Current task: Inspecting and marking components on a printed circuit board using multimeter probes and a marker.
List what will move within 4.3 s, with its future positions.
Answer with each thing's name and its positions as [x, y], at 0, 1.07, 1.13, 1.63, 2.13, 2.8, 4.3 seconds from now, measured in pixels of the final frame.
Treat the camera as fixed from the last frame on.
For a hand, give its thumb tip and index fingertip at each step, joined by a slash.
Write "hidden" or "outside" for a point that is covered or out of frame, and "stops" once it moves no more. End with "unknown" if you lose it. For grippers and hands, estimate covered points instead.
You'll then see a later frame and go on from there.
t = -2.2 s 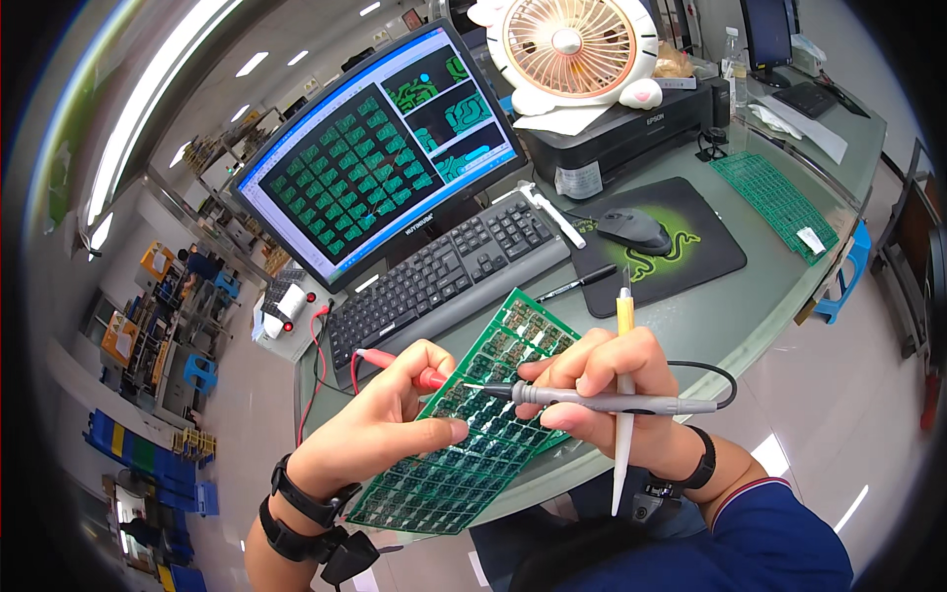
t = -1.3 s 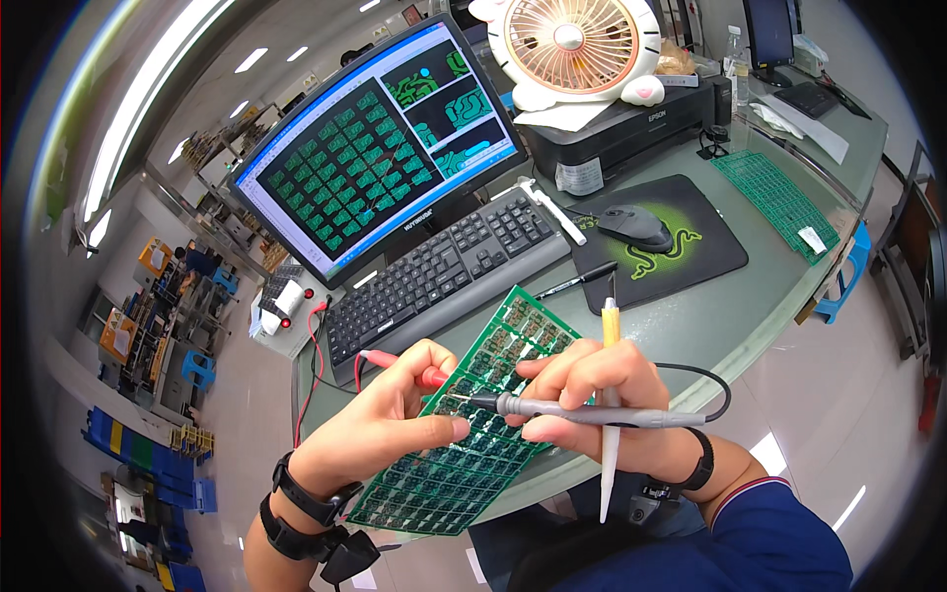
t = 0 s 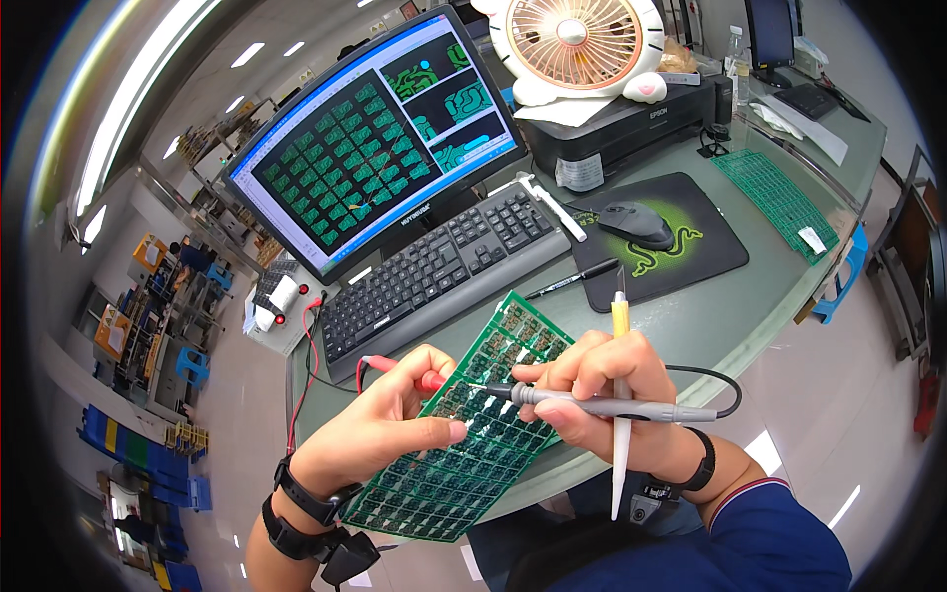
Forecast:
green circuit board panel: [456, 429] [447, 446] [444, 447] [346, 441] [350, 452] [357, 456] [399, 494]
red multimeter probe: [402, 371] [395, 387] [391, 391] [319, 414] [265, 430] [272, 431] [345, 439]
grey multimeter probe: [599, 406] [591, 421] [579, 416] [402, 304] [387, 316] [384, 313] [500, 443]
white and yellow craft knife: [621, 403] [607, 418] [604, 417] [443, 315] [417, 326] [414, 324] [529, 445]
left hand: [468, 433]/[455, 387] [461, 449]/[448, 402] [452, 451]/[439, 406] [325, 451]/[310, 415] [326, 458]/[312, 429] [336, 462]/[324, 428] [418, 475]/[410, 453]
right hand: [531, 415]/[572, 384] [523, 428]/[559, 397] [528, 419]/[559, 388] [424, 321]/[432, 308] [406, 327]/[412, 314] [403, 324]/[409, 312] [464, 447]/[484, 421]

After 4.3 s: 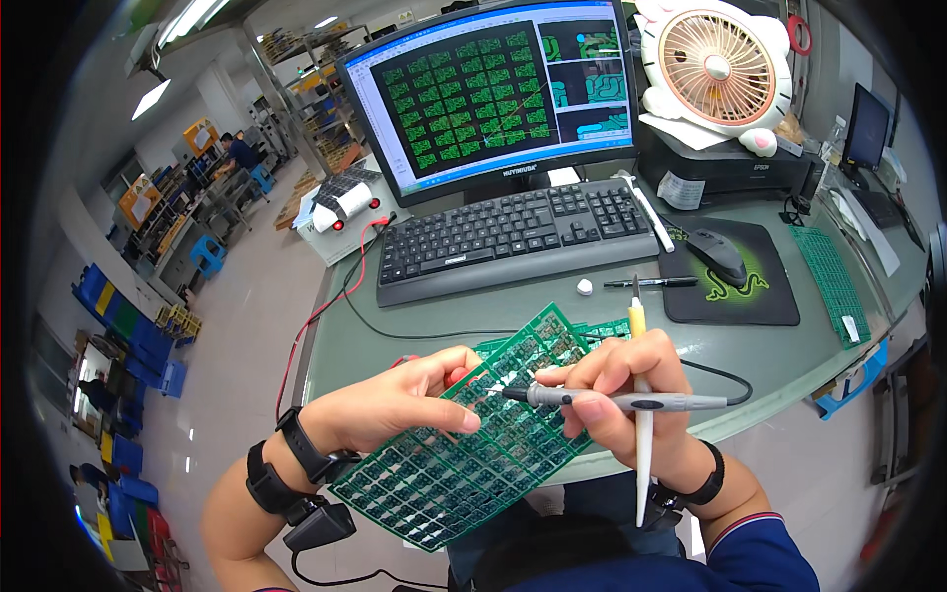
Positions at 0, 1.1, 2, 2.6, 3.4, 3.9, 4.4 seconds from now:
red multimeter probe: [411, 361] [414, 362] [415, 360] [432, 365] [416, 359] stops

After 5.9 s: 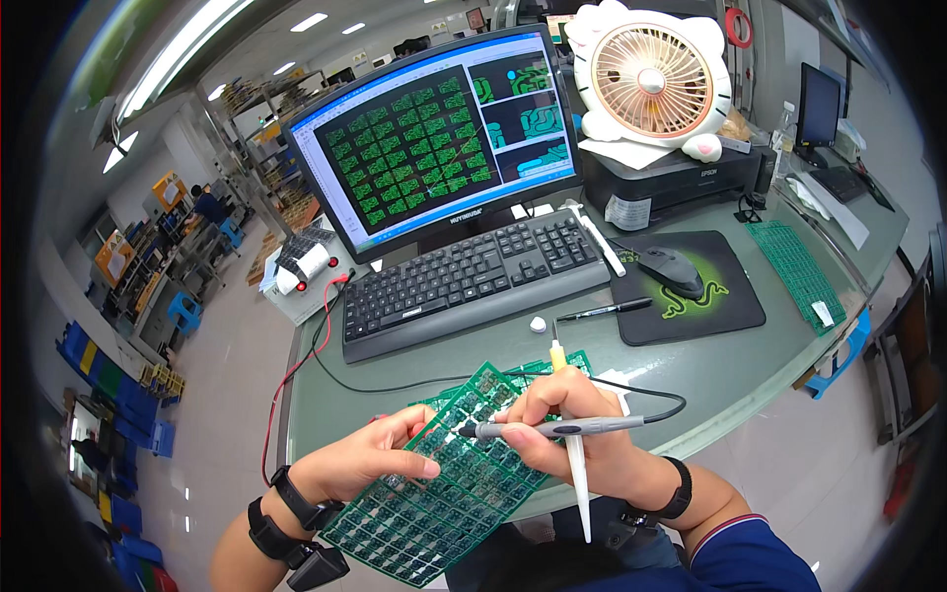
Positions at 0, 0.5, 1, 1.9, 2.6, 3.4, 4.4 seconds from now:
green circuit board panel: [438, 482] [437, 483] [437, 484] [409, 366] [323, 395] [438, 376] [531, 398]
red multimeter probe: [383, 419] [383, 419] [381, 419] [293, 376] [301, 417] [311, 460] [331, 344]
grey multimeter probe: [555, 428] [555, 425] [555, 425] [604, 323] [461, 355] [576, 279] [589, 277]
white and yellow craft knife: [571, 437] [576, 438] [578, 436] [637, 326] [513, 384] [624, 302] [622, 292]
left hand: [445, 468]/[448, 440] [446, 467]/[449, 442] [446, 468]/[435, 446] [363, 414]/[348, 391] [283, 431]/[298, 390] [335, 479]/[335, 421] [343, 342]/[321, 307]
right hand: [504, 433]/[532, 415] [502, 436]/[527, 414] [505, 434]/[527, 414] [580, 314]/[584, 332] [438, 393]/[440, 383] [565, 321]/[559, 318] [580, 310]/[589, 306]

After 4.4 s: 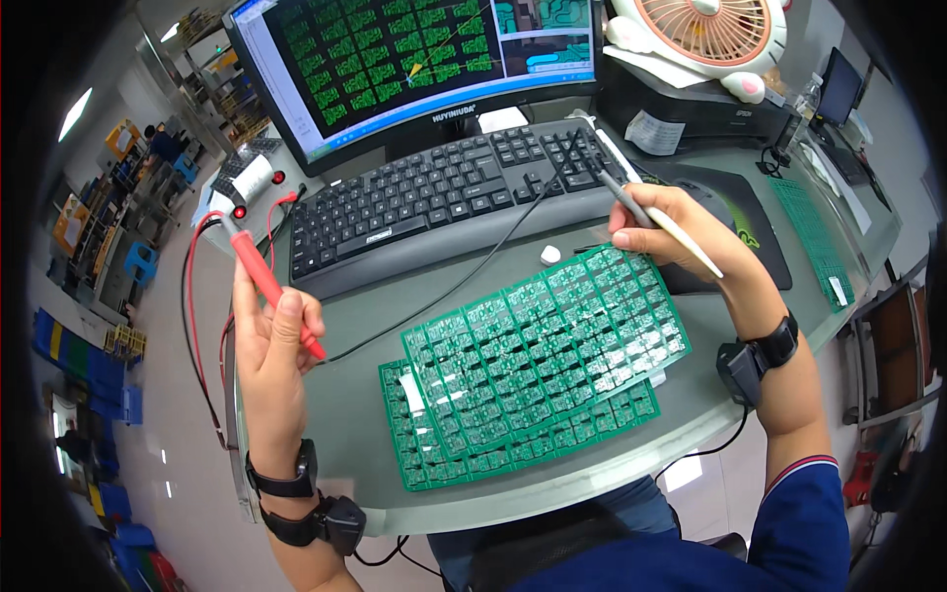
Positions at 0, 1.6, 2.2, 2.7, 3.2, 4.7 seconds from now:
green circuit board panel: [545, 352] [548, 325] [548, 313] [544, 294] [543, 297] [542, 214]
red multimeter probe: [271, 290] [383, 360] [365, 360] [378, 418] [362, 415] [211, 390]
grey multimeter probe: [627, 201] [633, 194] [645, 173] [655, 157] [655, 160] outside
white and yellow craft knife: [669, 226] [671, 218] [681, 204] [696, 196] [697, 198] [792, 82]
left hand: [286, 287]/[258, 236] [456, 408]/[464, 387] [468, 415]/[447, 362] [441, 407]/[456, 365] [425, 397]/[433, 369] [337, 381]/[256, 367]
right hand: [615, 242]/[623, 238] [619, 231]/[630, 229] [628, 212]/[635, 207] [641, 195]/[643, 190] [639, 196]/[643, 191] outside/[624, 23]

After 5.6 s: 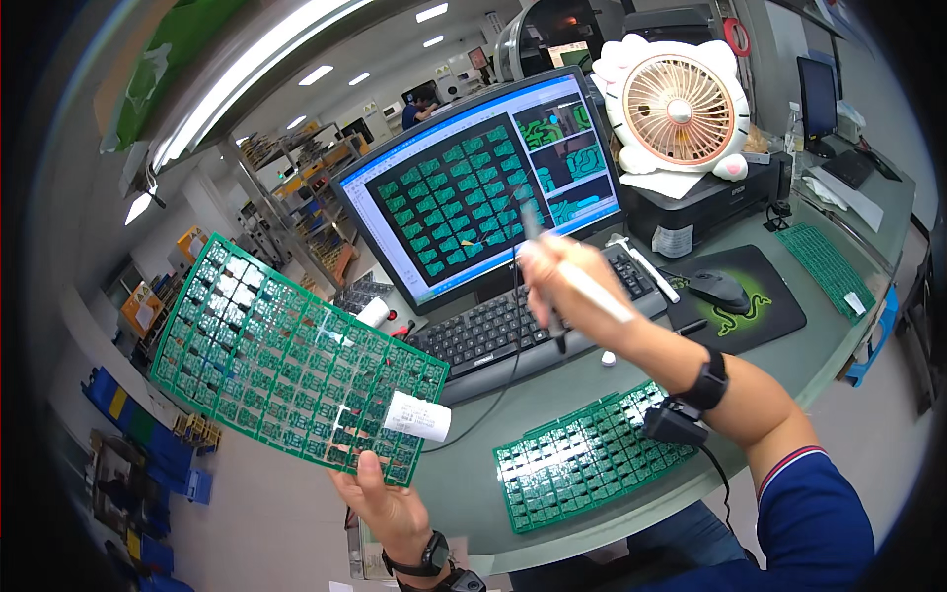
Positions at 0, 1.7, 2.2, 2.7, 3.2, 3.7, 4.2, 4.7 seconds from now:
green circuit board panel: [296, 367] [311, 354] [371, 343] [618, 383] [634, 396] [647, 406] [655, 418] [660, 424]
red multimeter probe: hidden hidden [390, 455] [493, 497] [498, 513] [500, 510] [492, 508] [489, 506]
grey multimeter probe: [542, 269] [476, 428] [538, 420] hidden hidden hidden hidden hidden
white and yellow craft knife: [580, 283] [509, 430] [576, 421] hidden hidden hidden hidden hidden
left hand: [364, 456]/[339, 419] [400, 453]/[361, 419] [456, 442]/[408, 424] [539, 470]/[537, 454] [554, 483]/[548, 466] [542, 477]/[536, 470] [547, 470]/[541, 462] [549, 470]/[537, 463]
right hand: [522, 255]/[534, 283] [432, 450]/[456, 419] [511, 433]/[530, 410] [651, 377]/[620, 374] [653, 385]/[624, 385] [643, 381]/[614, 384] [623, 373]/[594, 377] [615, 365]/[585, 371]

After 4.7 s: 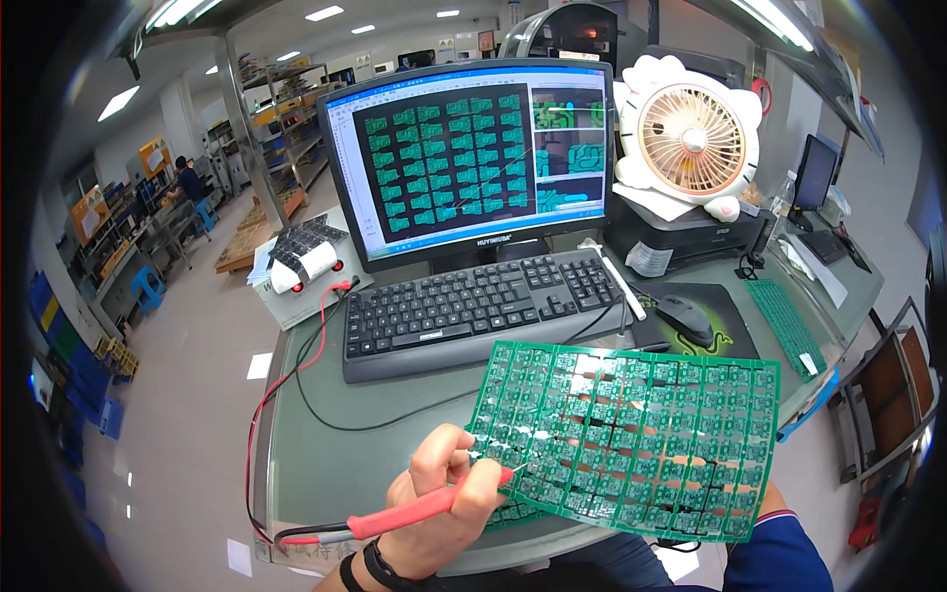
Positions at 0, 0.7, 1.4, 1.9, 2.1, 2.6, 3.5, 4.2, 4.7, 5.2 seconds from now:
green circuit board panel: [626, 440] [628, 447] [628, 440] [285, 284] [275, 293] [284, 309] [289, 315] [209, 343] [191, 356] [192, 357]
red multimeter probe: [426, 506] [411, 502] [387, 495] [321, 434] [315, 415] [322, 417] [326, 417] hidden hidden hidden
grey multimeter probe: hidden hidden hidden [547, 362] [557, 351] [489, 400] [484, 406] [459, 358] [350, 387] [354, 381]
white and yellow craft knife: hidden hidden hidden [603, 372] [613, 354] [531, 409] [519, 412] [502, 362] [389, 407] [395, 403]
left hand: [495, 472]/[491, 465] [488, 477]/[481, 463] [475, 469]/[455, 453] [407, 440]/[359, 396] [372, 428]/[345, 385] [371, 430]/[344, 380] [367, 429]/[347, 381] [268, 396]/[264, 374] [275, 412]/[274, 384] [279, 410]/[273, 375]
right hand: [582, 369]/[548, 369] [583, 361]/[546, 363] [578, 349]/[534, 356] [561, 320]/[489, 345] [590, 297]/[540, 350] [438, 439]/[469, 393] [423, 430]/[454, 398] [427, 378]/[436, 359] [316, 423]/[318, 386] [318, 415]/[326, 381]

